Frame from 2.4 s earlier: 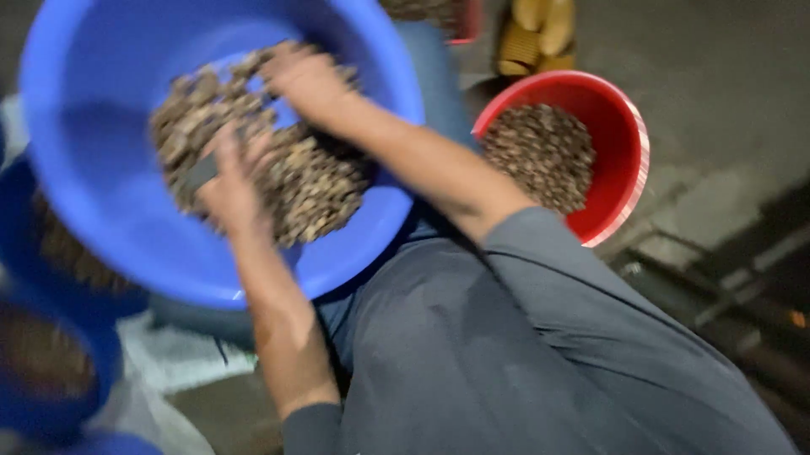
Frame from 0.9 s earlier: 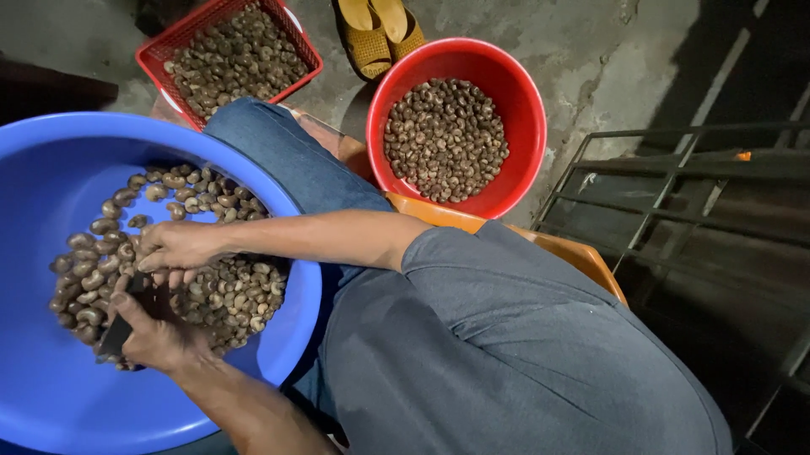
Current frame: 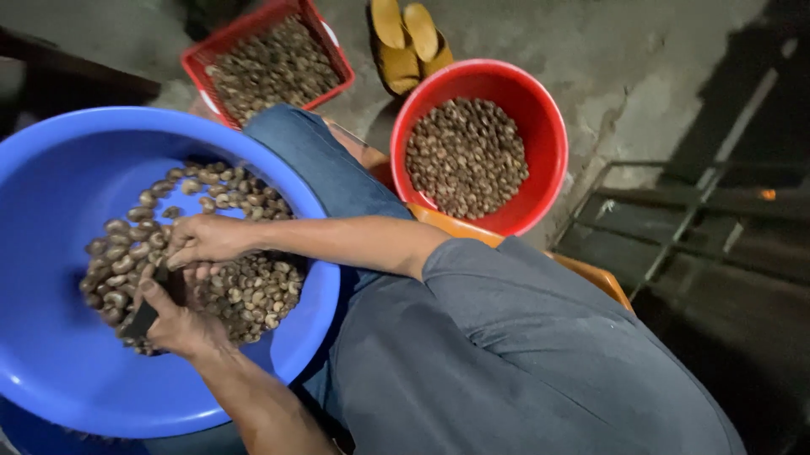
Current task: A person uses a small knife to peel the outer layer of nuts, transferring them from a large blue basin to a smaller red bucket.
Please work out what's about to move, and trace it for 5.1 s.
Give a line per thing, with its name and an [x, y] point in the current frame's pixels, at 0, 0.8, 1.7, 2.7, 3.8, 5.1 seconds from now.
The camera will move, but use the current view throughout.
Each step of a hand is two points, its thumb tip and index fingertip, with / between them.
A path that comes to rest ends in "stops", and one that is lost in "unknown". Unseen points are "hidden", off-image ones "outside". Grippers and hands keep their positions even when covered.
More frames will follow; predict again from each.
small dark knife: [143, 313] [155, 306] [157, 289] [158, 286] [169, 283] [152, 294]
brown cashew nut: [163, 263] [177, 260] [178, 240] hidden hidden hidden
left hand: [143, 283]/[147, 267] [143, 261]/[181, 260] [153, 267]/[162, 244] [157, 264]/[163, 249] [175, 262]/[173, 251] [151, 274]/[151, 257]
right hand: [174, 264]/[180, 265] [181, 259]/[184, 249] [184, 238]/[171, 239] [435, 115]/[439, 118] [206, 207]/[187, 205] [186, 256]/[172, 233]

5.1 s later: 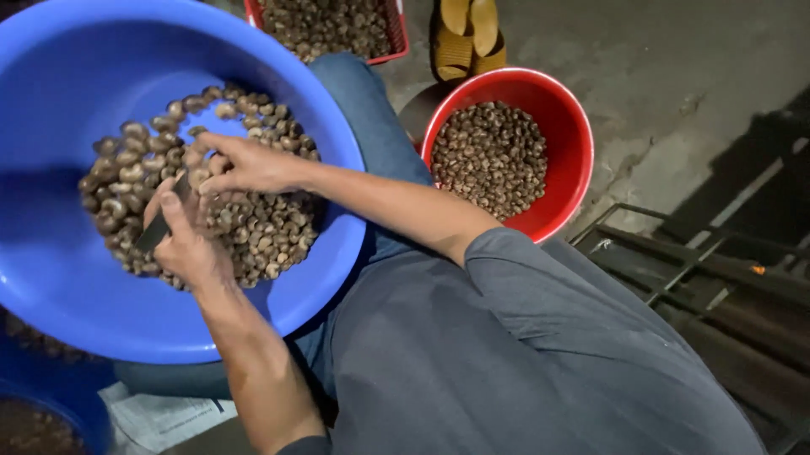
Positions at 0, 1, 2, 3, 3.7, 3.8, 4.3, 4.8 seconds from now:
small dark knife: [162, 221] [167, 229] [163, 224] [167, 224] [168, 224] [167, 225] [174, 219] [180, 222]
brown cashew nut: [197, 178] [199, 168] [202, 179] [205, 178] [196, 167] [193, 170] [204, 170] [240, 138]
left hand: [166, 198]/[167, 181] [173, 203]/[178, 186] [169, 202]/[175, 184] [175, 202]/[177, 184] [175, 201]/[178, 182] [173, 200]/[178, 182] [180, 197]/[188, 176] [190, 197]/[184, 184]
right hand: [203, 189]/[192, 162] [205, 167]/[197, 157] [216, 188]/[201, 178] [217, 180]/[191, 167] [200, 169]/[190, 164] [198, 170]/[190, 165] [210, 164]/[203, 165] [241, 143]/[243, 131]

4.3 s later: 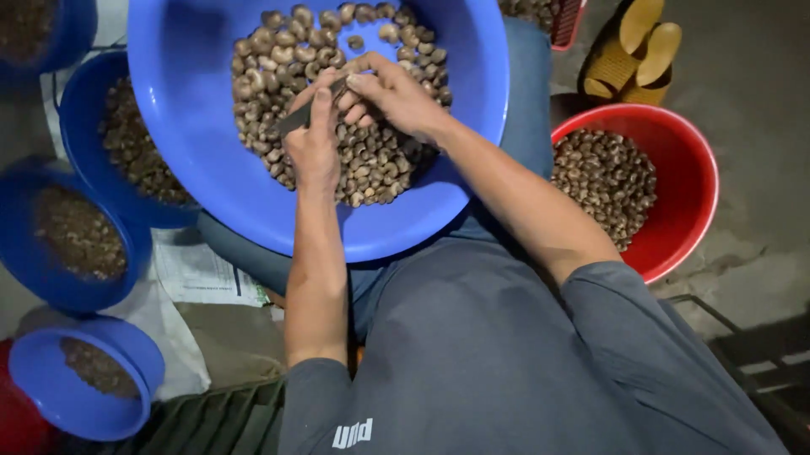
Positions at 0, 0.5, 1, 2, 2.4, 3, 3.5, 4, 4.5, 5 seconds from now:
brown cashew nut: [346, 80] [405, 65] hidden hidden hidden hidden hidden hidden hidden hidden
left hand: [321, 96]/[332, 79] [322, 100]/[320, 84] [318, 98]/[318, 84] [320, 101]/[319, 89] [314, 99]/[315, 87] [317, 103]/[320, 87] [317, 98]/[326, 85] [309, 100]/[316, 87] stops
right hand: [356, 76]/[346, 74] [405, 69]/[408, 58] [586, 159]/[585, 164] [364, 84]/[361, 71] [345, 100]/[344, 90] [342, 98]/[338, 89] [347, 98]/[341, 88] [351, 102]/[349, 73] [346, 92]/[342, 74] [345, 105]/[344, 92]

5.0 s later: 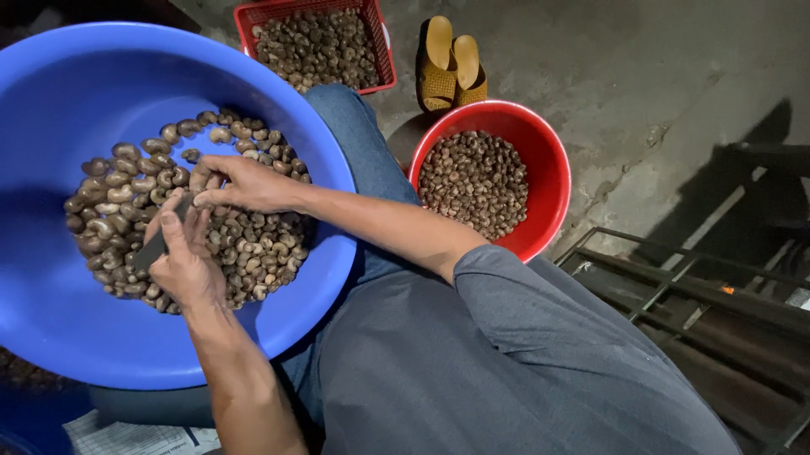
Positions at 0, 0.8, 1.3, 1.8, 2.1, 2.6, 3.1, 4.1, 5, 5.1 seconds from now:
small dark knife: [158, 241] [156, 238] [154, 233] [158, 233] [159, 231] [164, 232] [162, 232] [163, 234] [175, 233] [168, 236]
brown cashew nut: [199, 186] [270, 141] hidden hidden hidden hidden hidden hidden hidden hidden
left hand: [167, 218]/[169, 202] [164, 213]/[170, 198] [162, 210]/[164, 197] [166, 207]/[169, 196] [169, 203]/[171, 197] [174, 210]/[182, 192] [165, 209]/[178, 190] [165, 212]/[176, 193] [183, 209]/[190, 193] [180, 209]/[182, 193]
right hand: [204, 201]/[197, 191] [280, 147]/[280, 139] [472, 134]/[475, 128] unknown

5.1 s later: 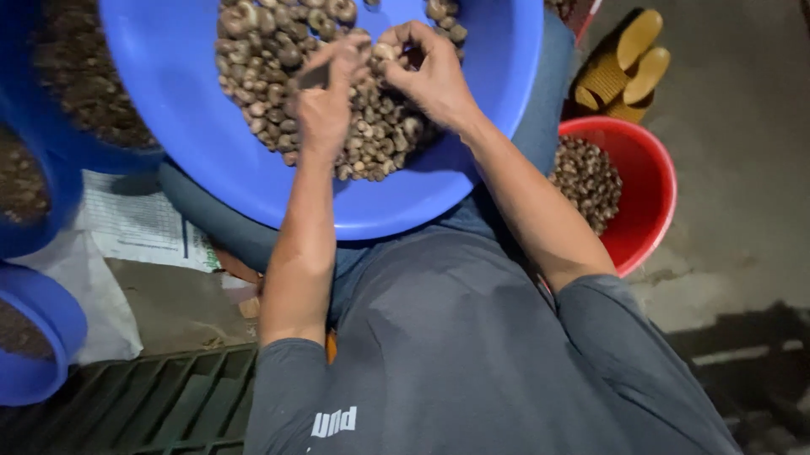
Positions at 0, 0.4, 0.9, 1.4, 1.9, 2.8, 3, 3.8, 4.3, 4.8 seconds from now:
small dark knife: [321, 75] [313, 73] [269, 137] hidden hidden [291, 146] [300, 138] [303, 141] [302, 148] [286, 141]
large blue plastic basin: [320, 61] [320, 61] [320, 61] [278, 54] [270, 46] [288, 71] stops
left hand: [352, 55]/[360, 39] [336, 57]/[336, 42] [291, 112]/[301, 96] [269, 158]/[261, 144] [285, 157]/[278, 143] [320, 124]/[330, 106] [330, 121]/[342, 102] [327, 121]/[339, 100] [334, 125]/[341, 103] [305, 122]/[319, 107]
right hand: [390, 65]/[389, 47] [592, 113]/[603, 109] [611, 103]/[622, 100] [303, 118]/[257, 85] [347, 67]/[340, 38] [363, 104]/[353, 65] [369, 115]/[361, 81] [362, 109]/[370, 99] [381, 100]/[377, 106] [581, 151]/[594, 161]

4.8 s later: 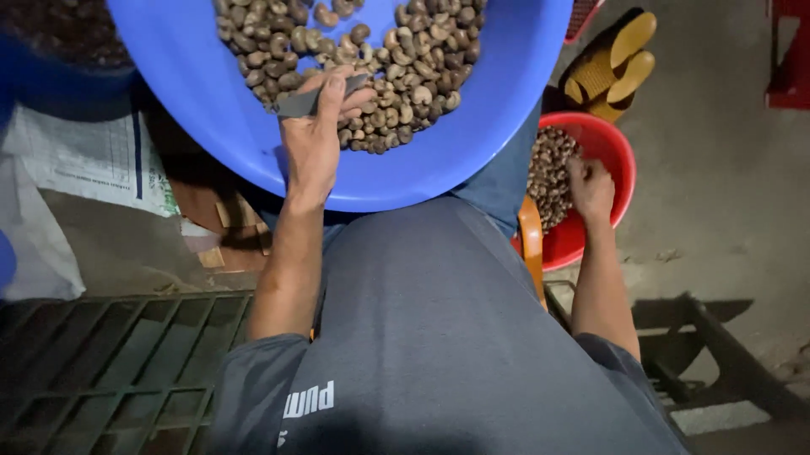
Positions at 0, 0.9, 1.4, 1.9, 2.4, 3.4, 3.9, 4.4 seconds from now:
small dark knife: [309, 101] [293, 92] [287, 89] [318, 100] [324, 113] stops
brown cashew nut: hidden hidden hidden [378, 57] [387, 69] [389, 84] [392, 72] [421, 80]
left hand: [336, 85]/[349, 70] [318, 81]/[328, 66] [314, 74]/[321, 57] [353, 84]/[359, 57] [361, 97]/[369, 71] [366, 102]/[372, 79] stops
right hand: [574, 158]/[582, 169] [381, 9]/outside [374, 45]/[376, 27] [387, 64]/[365, 45] [394, 80]/[379, 57] [386, 97]/[389, 70] [395, 87]/[391, 49] [423, 81]/[421, 60]

